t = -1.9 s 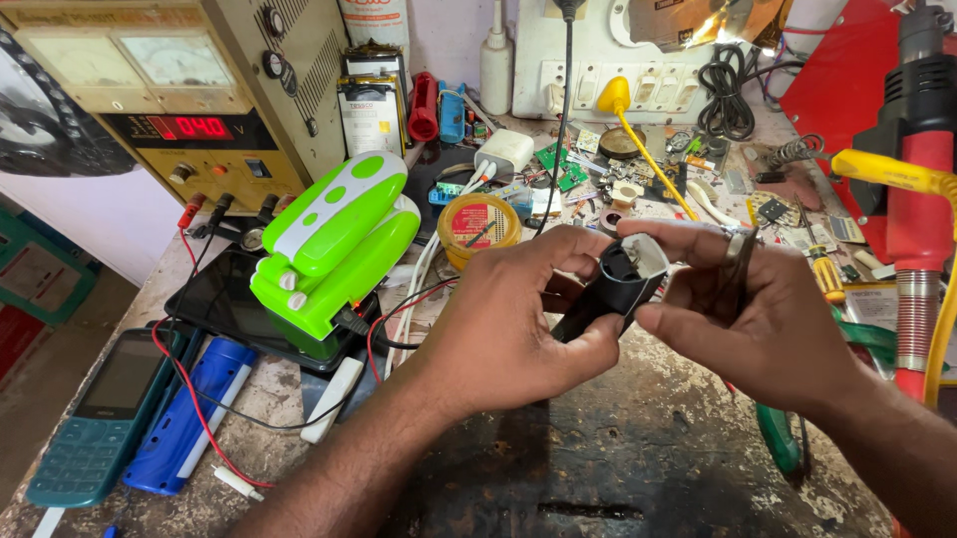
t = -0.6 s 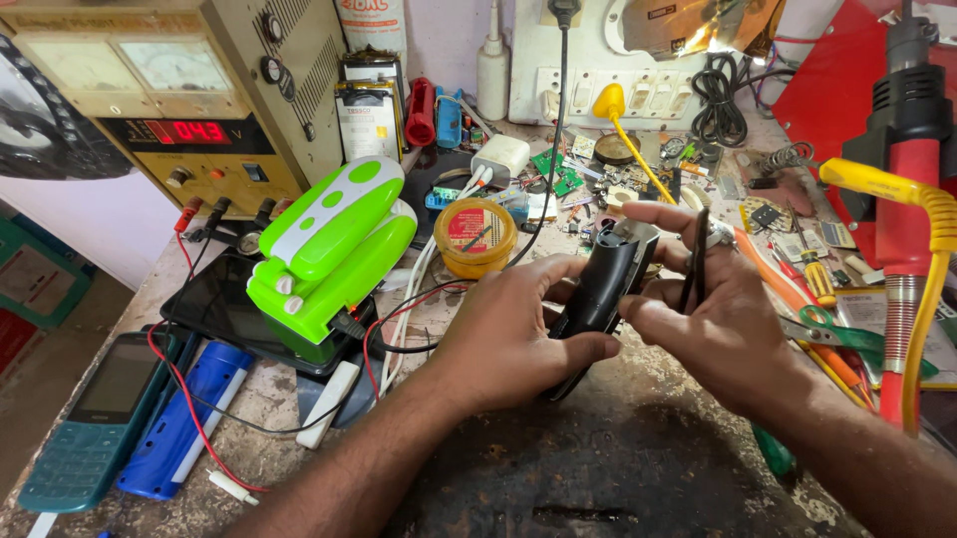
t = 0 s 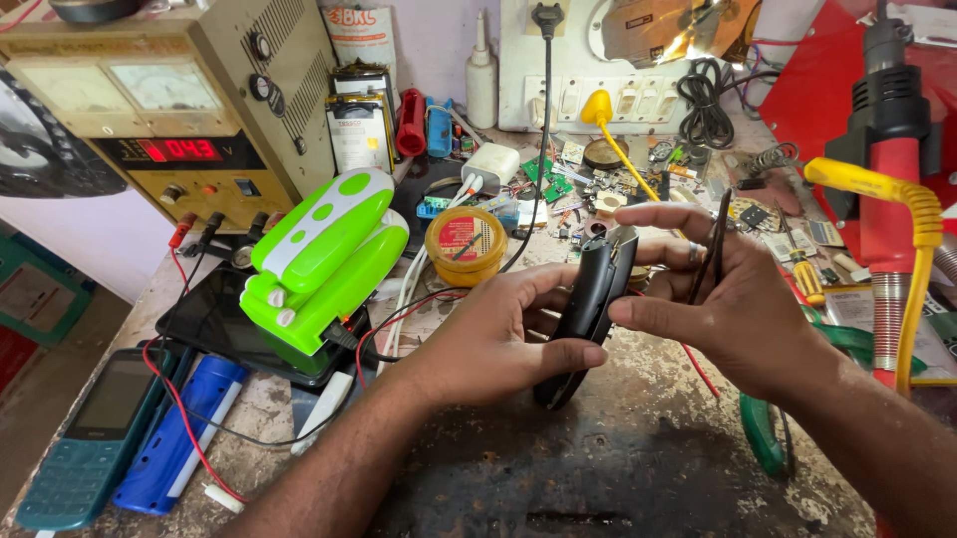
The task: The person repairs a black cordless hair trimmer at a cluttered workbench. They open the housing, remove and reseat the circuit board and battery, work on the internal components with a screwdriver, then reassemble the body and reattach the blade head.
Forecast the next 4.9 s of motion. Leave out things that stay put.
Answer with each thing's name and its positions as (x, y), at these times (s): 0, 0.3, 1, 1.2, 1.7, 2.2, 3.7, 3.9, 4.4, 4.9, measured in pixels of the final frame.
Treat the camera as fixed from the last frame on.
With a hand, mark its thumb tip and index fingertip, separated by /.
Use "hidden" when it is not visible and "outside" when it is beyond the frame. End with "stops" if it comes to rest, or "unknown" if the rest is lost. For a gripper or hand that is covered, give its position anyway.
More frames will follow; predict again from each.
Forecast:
black cordless hair trimmer: (589, 311) (592, 306) (589, 304) (592, 304) (592, 287) (555, 270) (562, 281) stops
black metal tweezers: (713, 247) (719, 246) (719, 241) (721, 242) (726, 247) (760, 246) (772, 208) (768, 205) (784, 186) (793, 196)
left hand: (596, 363)/(607, 291) (596, 365)/(603, 273) (592, 363)/(590, 277) (591, 368)/(595, 277) (581, 350)/(586, 264) (543, 328)/(544, 249) (538, 330)/(555, 257) stops
right hand: (624, 318)/(618, 225) (632, 319)/(626, 218) (636, 316)/(627, 224) (639, 321)/(632, 229) (638, 317)/(641, 223) (755, 174)/(699, 236) (676, 255)/(664, 248) (678, 259)/(665, 245) (688, 259)/(665, 237) (693, 251)/(684, 238)

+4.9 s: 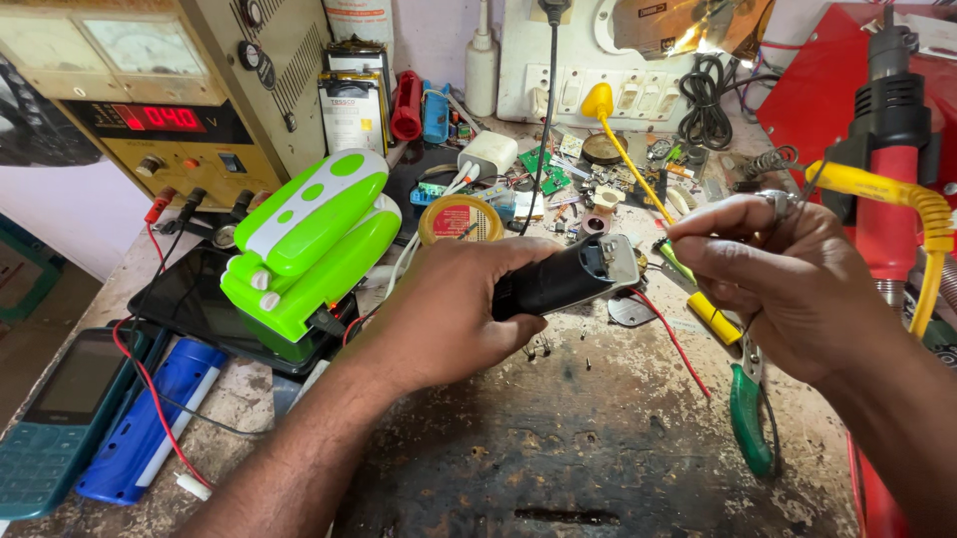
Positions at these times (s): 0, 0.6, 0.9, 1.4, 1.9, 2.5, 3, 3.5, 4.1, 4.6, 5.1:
black cordless hair trimmer: (562, 278) (569, 288) (578, 291) (567, 276) (581, 274) (569, 292) (553, 323) (545, 322) stops
black metal tweezers: (800, 197) (824, 206) (815, 227) (733, 261) (740, 273) (704, 271) (669, 292) (721, 297) (719, 270) (705, 292) (704, 294)
small metal clip: (662, 244) (660, 250) (662, 275) (622, 278) (631, 290) (619, 308) hidden hidden hidden hidden hidden
left hand: (533, 325)/(558, 254) (544, 342)/(568, 265) (553, 344)/(583, 270) (521, 315)/(552, 241) (524, 297)/(564, 233) (515, 315)/(554, 263) (509, 360)/(536, 311) (520, 360)/(531, 316) (505, 351)/(519, 318) stops
right hand: (696, 249)/(686, 236) (695, 262)/(676, 245) (686, 286)/(677, 274) (642, 296)/(640, 279) (649, 309)/(644, 289) (631, 317)/(644, 309) (627, 352)/(626, 336) (667, 247)/(656, 270) (669, 321)/(675, 297) (642, 330)/(646, 310) (642, 329)/(643, 309)

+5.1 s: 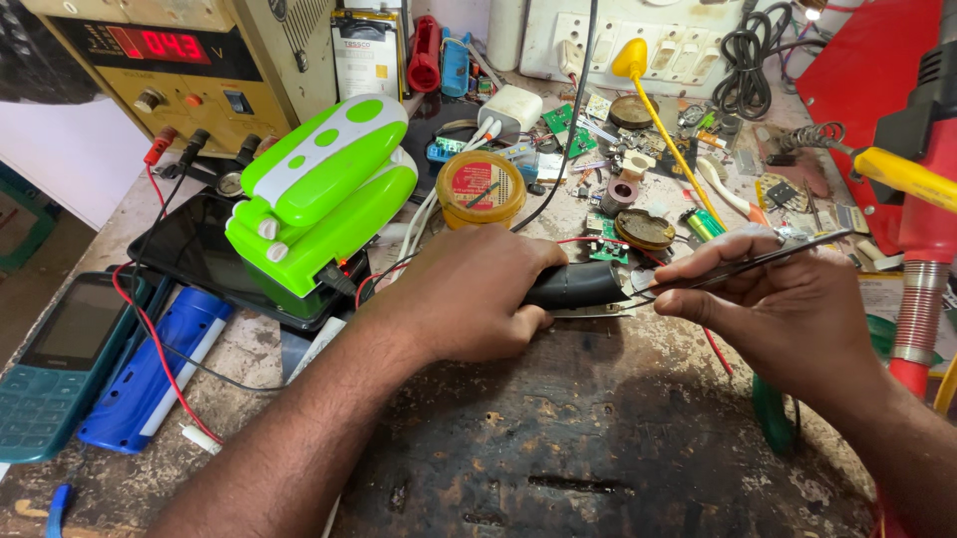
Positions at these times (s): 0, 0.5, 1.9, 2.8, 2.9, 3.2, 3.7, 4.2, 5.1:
black cordless hair trimmer: (571, 285) (570, 287) (569, 288) (578, 292) (589, 288) (616, 284) (653, 269) (665, 271) (663, 285)
black metal tweezers: (745, 266) (758, 264) (767, 274) (679, 264) (705, 257) (740, 258) (767, 236) (782, 253) (795, 259)
left hand: (529, 315)/(551, 283) (530, 318)/(549, 285) (534, 322)/(551, 285) (536, 342)/(561, 290) (557, 342)/(599, 274) (588, 349)/(612, 256) (647, 337)/(664, 234) (637, 315)/(647, 235) (649, 364)/(656, 295)
right hand: (674, 300)/(675, 280) (687, 291)/(700, 277) (690, 297)/(711, 281) (626, 324)/(625, 262) (641, 323)/(637, 254) (656, 334)/(653, 245) (686, 302)/(688, 241) (695, 301)/(707, 248) (681, 316)/(698, 266)

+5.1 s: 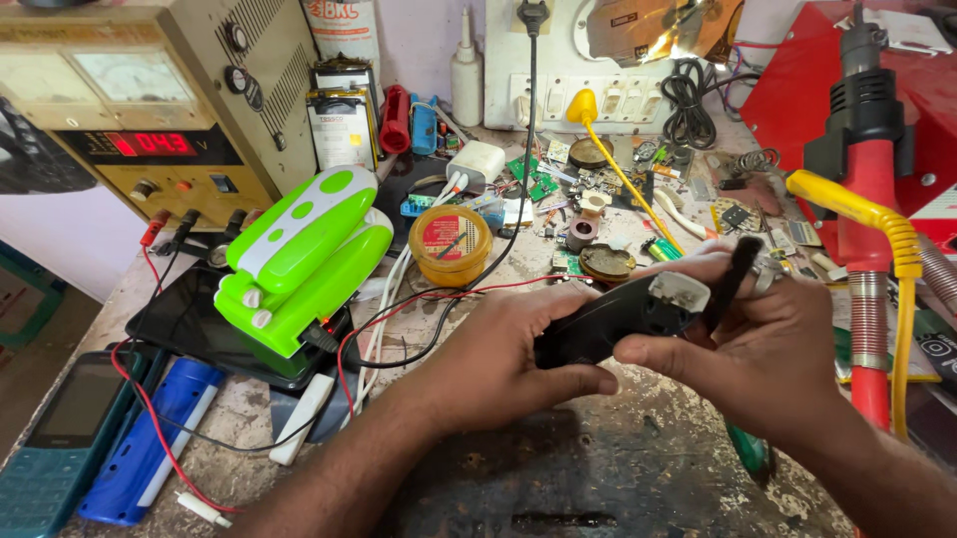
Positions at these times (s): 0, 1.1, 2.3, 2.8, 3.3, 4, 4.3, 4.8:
black cordless hair trimmer: (616, 318) (537, 295) (538, 256) (546, 254) (561, 263) (572, 276) (592, 296) (658, 391)
black metal tweezers: (730, 284) hidden hidden hidden hidden (651, 273) stops
left hand: (607, 395)/(610, 328) (581, 351)/(565, 271) (539, 260)/(557, 238) (547, 287)/(549, 230) (579, 298)/(568, 250) (579, 296)/(585, 258) (584, 313)/(615, 274) (660, 450)/(651, 346)
right hand: (637, 345)/(648, 297) (593, 362)/(610, 283) (600, 351)/(615, 255) (621, 346)/(618, 266) (604, 358)/(591, 312) (593, 368)/(575, 326) (586, 384)/(589, 357) (629, 425)/(629, 377)

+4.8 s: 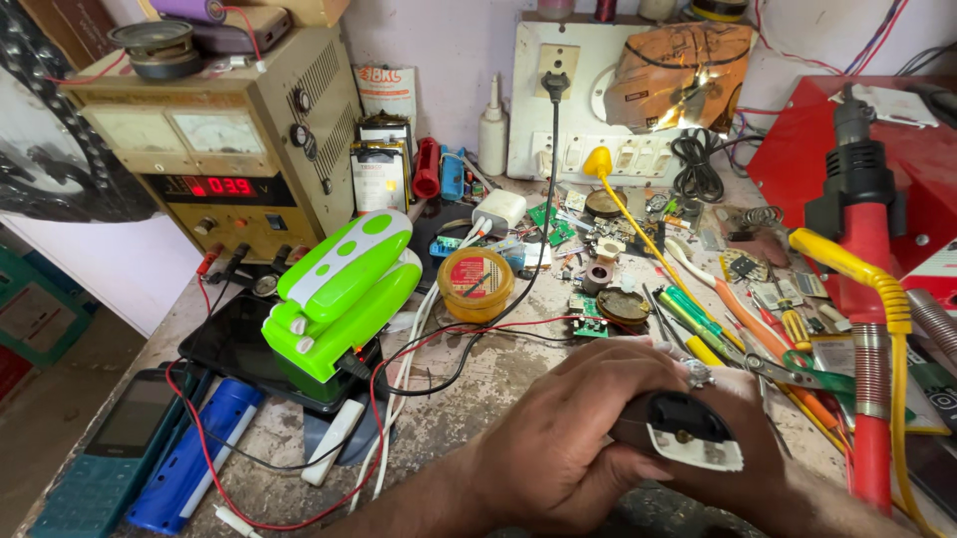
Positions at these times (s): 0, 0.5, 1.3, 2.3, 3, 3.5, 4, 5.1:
black cordless hair trimmer: (670, 426) (663, 405) (675, 449) (656, 385) (630, 333) (601, 326) (588, 313) (531, 297)
left hand: (670, 473)/(662, 380) (669, 460)/(655, 374) (682, 498)/(678, 404) (654, 421)/(654, 355) (640, 387)/(645, 289) (619, 366)/(618, 311) (612, 343)/(605, 304) (552, 307)/(546, 270)
right hand: (643, 462)/(643, 416) (622, 441)/(622, 410) (639, 444)/(645, 417) (631, 420)/(637, 386) (630, 428)/(606, 397) (652, 385)/(606, 405) (620, 411)/(592, 414) (604, 420)/(593, 401)

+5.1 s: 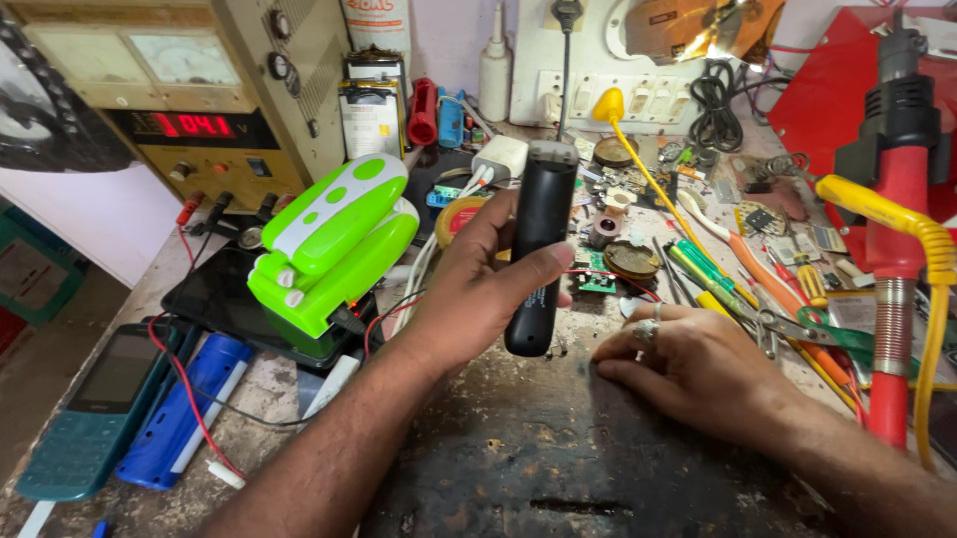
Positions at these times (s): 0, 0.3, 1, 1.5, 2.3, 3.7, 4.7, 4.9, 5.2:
black cordless hair trimmer: (540, 247) (575, 273) (627, 323) (628, 331) (626, 343) (587, 352) (596, 357) stops
green-handled screwdriver: (707, 269) (707, 269) (707, 269) (707, 269) (707, 269) (698, 260) (826, 254) (792, 263) (763, 261)
left hand: (562, 257)/(556, 218) (598, 298)/(589, 229) (641, 373)/(651, 256) (648, 373)/(654, 271) (666, 355)/(660, 297) (633, 345)/(617, 312) (639, 329)/(633, 294) stops
right hand: (611, 374)/(600, 355) (672, 286)/(663, 282) (705, 291)/(694, 283) (701, 308)/(687, 297) (703, 320)/(690, 307) (703, 265)/(707, 254) (810, 286)/(821, 245) (783, 304)/(859, 240) (764, 321)/(869, 258)

